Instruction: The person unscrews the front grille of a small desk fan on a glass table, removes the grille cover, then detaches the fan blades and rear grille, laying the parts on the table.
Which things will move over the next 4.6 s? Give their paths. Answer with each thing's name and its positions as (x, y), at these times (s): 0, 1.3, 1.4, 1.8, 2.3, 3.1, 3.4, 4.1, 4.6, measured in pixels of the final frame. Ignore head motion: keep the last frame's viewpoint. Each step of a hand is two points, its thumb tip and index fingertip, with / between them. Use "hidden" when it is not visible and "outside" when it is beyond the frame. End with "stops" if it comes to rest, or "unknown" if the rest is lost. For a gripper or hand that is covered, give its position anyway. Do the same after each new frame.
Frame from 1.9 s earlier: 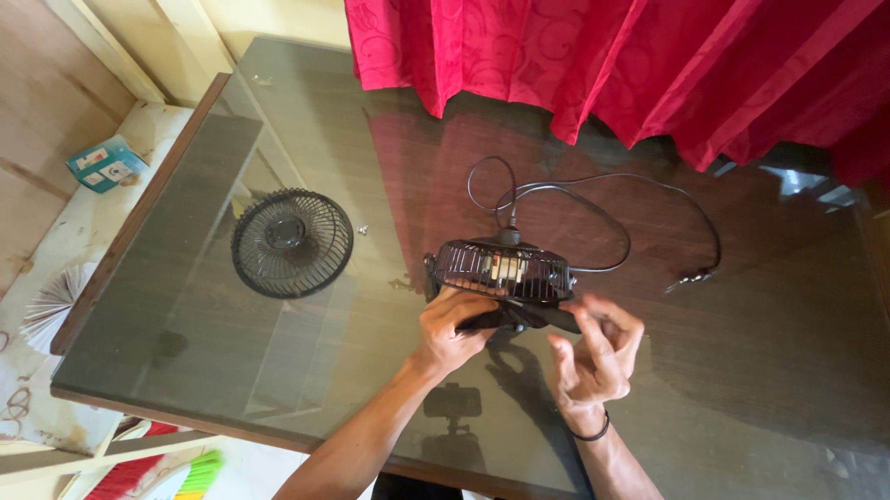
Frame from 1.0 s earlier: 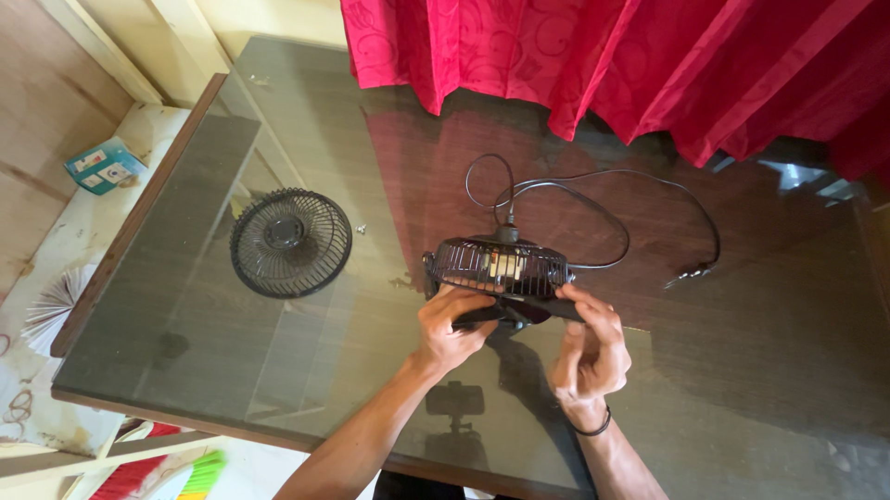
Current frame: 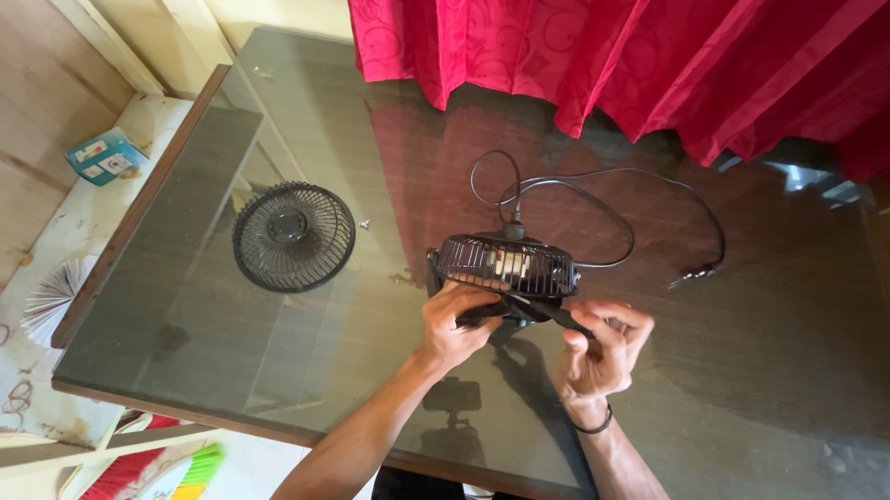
black-handled screwdriver: (556, 315) (559, 319) (560, 324) (565, 323) (559, 304) (562, 309) (563, 311) (569, 314) (575, 310)
left hand: (499, 312)/(494, 299) (500, 310)/(493, 298) (502, 310)/(493, 297) (503, 312)/(496, 298) (499, 311)/(496, 297) (496, 311)/(495, 295) (499, 312)/(500, 291) (505, 320)/(501, 296) (505, 329)/(512, 306)
right hand: (567, 336)/(585, 308) (547, 320)/(583, 318) (543, 314)/(573, 318) (562, 313)/(619, 329) (562, 314)/(605, 318) (565, 317)/(592, 320) (564, 319)/(591, 323) (572, 322)/(602, 328) (586, 322)/(618, 321)

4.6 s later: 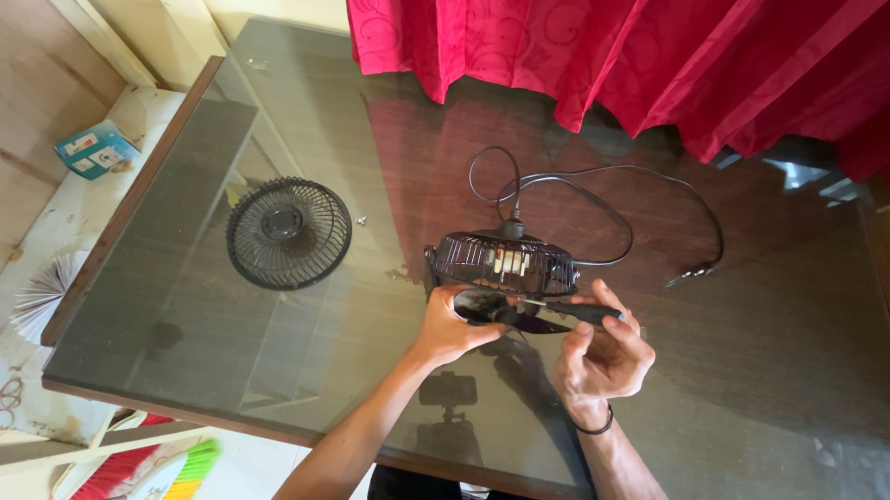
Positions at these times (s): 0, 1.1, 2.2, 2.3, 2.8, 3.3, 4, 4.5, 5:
black desk fan body with motor and rear grille: (503, 264) (506, 266) (512, 274) (510, 274) (533, 275) (567, 277) stops
black fan blades: (503, 314) (501, 323) (423, 292) (423, 291) (448, 278) (473, 283) (416, 315) (408, 319) (394, 303)
black-handled screwdriver: (573, 310) (566, 302) (502, 302) (502, 302) (534, 300) (557, 301) (547, 295) stops
left hand: (502, 327)/(509, 304) (494, 341)/(503, 317) (412, 300)/(423, 272) (414, 299)/(423, 272) (441, 289)/(444, 269) (465, 293)/(467, 278) (401, 326)/(423, 309) (390, 325)/(404, 307) (379, 313)/(393, 287)
right hand: (584, 321)/(617, 321) (594, 310)/(617, 301) (508, 318)/(506, 304) (510, 318)/(506, 304) (532, 316)/(538, 298) (554, 316)/(564, 298) (437, 326)/(432, 310) (415, 324)/(416, 323) (405, 297)/(404, 294)

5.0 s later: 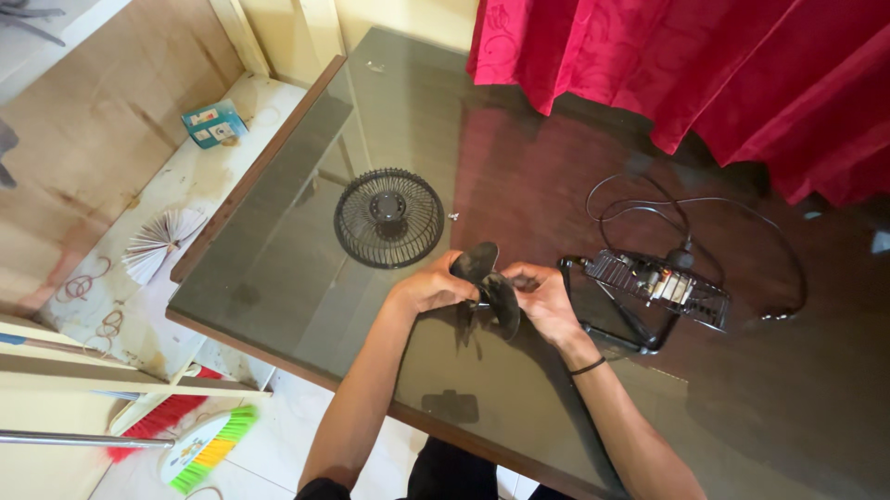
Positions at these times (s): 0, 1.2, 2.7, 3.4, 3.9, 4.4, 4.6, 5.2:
black fan blades: (487, 289) (465, 257) (460, 249) (464, 248) (458, 246) (453, 241) stops
left hand: (474, 294)/(488, 274) (460, 252)/(427, 214) (458, 234)/(444, 223) (463, 255)/(463, 233) (460, 253)/(458, 233) (454, 249)/(454, 226) (450, 247)/(451, 224) (451, 250)/(457, 228)
right hand: (498, 285)/(495, 283) (497, 221)/(500, 216) (490, 217)/(495, 209) (458, 206)/(454, 194) (437, 201)/(434, 196) (433, 182)/(431, 171) (489, 200)/(484, 188) (471, 195)/(466, 185)

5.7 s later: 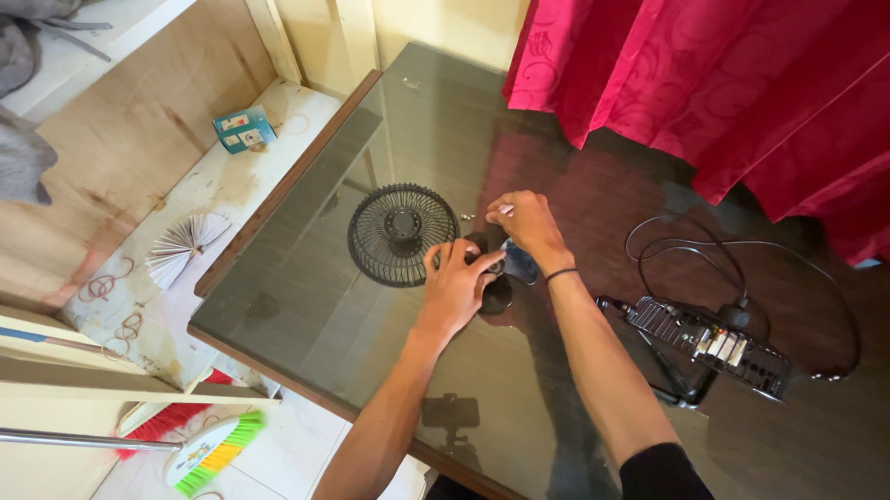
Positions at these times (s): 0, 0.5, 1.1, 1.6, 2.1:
left hand: (490, 278)/(502, 254) (493, 274)/(503, 258) (688, 358)/(700, 309) (659, 325)/(671, 297) (649, 308)/(653, 294)
right hand: (491, 216)/(492, 208) (523, 281)/(522, 264) (815, 418)/(827, 405) (834, 404)/(793, 345) (832, 386)/(779, 334)

